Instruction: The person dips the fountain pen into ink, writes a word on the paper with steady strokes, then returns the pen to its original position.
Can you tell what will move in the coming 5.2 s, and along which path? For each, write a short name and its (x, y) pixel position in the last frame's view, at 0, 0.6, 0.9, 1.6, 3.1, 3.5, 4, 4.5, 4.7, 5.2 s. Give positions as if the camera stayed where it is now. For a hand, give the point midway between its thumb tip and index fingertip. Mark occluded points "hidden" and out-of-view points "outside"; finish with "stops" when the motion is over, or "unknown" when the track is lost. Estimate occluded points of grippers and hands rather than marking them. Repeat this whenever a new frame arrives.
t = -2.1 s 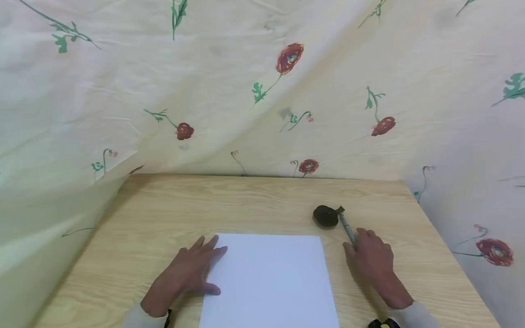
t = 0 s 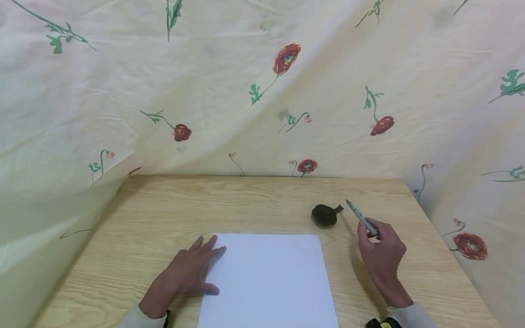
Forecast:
grey fountain pen: (362, 218) (367, 225) (367, 225) (361, 232) (351, 231) (343, 225) stops
right hand: (374, 221) (380, 224) (376, 222) (366, 228) (347, 221) (340, 221) (337, 222) (336, 223) (337, 222) (340, 219)

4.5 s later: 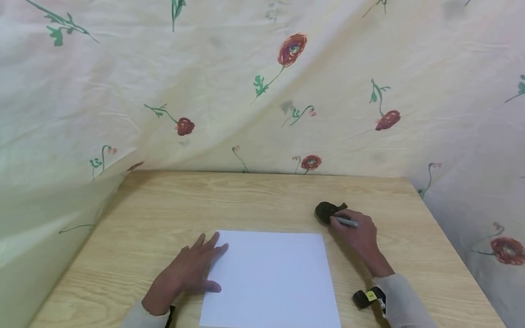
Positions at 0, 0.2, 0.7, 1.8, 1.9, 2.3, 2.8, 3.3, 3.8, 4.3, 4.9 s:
grey fountain pen: (345, 220) (345, 221) (349, 220) (319, 234) (317, 234) (306, 237) (288, 239) (267, 243) (251, 247) stops
right hand: (341, 219) (342, 217) (345, 215) (315, 226) (313, 226) (301, 228) (284, 231) (262, 237) (246, 243) (244, 249) (244, 247)

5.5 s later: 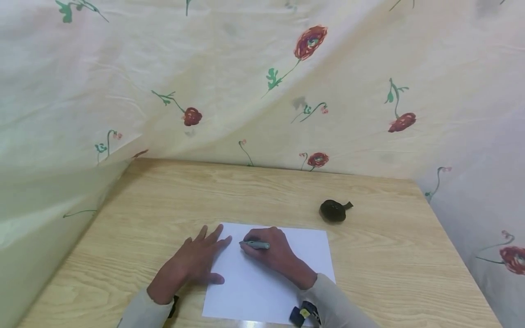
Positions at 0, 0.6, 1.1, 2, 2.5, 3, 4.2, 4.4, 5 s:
grey fountain pen: (255, 244) (260, 244) (266, 244) (276, 243) (281, 243) (285, 243) (300, 249) (304, 249) (311, 249)
right hand: (251, 244) (256, 245) (261, 246) (271, 244) (275, 244) (280, 244) (295, 248) (298, 248) (305, 249)

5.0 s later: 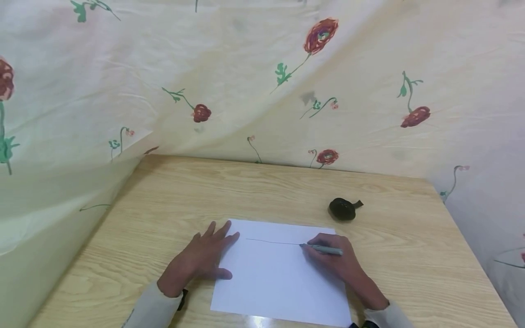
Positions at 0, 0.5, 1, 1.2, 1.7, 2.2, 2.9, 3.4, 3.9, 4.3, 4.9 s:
grey fountain pen: (322, 248) (325, 248) (328, 248) (329, 248) (330, 249) (331, 249) (332, 246) (305, 238) (294, 234) stops
right hand: (315, 247) (318, 247) (321, 248) (321, 248) (322, 249) (324, 249) (324, 245) (299, 236) (290, 230) stops

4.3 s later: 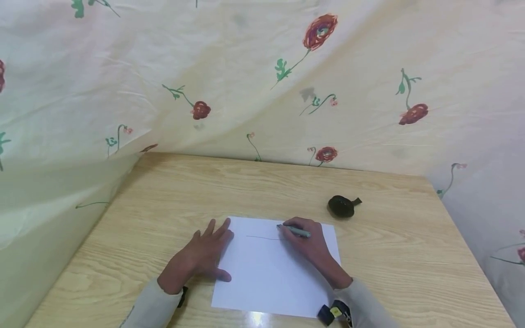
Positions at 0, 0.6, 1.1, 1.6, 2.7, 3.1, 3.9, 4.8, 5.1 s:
grey fountain pen: (294, 230) (294, 229) (293, 230) (294, 234) (294, 242) (291, 246) (286, 253) (268, 276) (265, 281)
right hand: (291, 227) (291, 228) (290, 228) (290, 231) (290, 239) (288, 243) (281, 250) (262, 273) (259, 277)

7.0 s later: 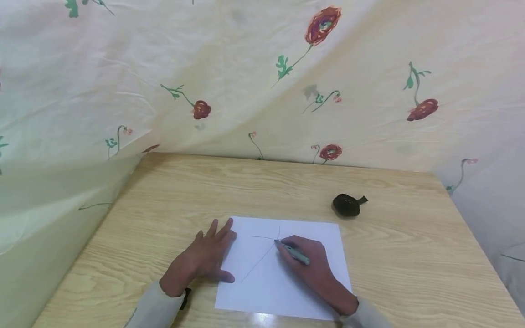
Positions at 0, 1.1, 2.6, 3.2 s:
grey fountain pen: (293, 251) (293, 246) (296, 253) (300, 266)
right hand: (286, 246) (289, 241) (292, 247) (295, 260)

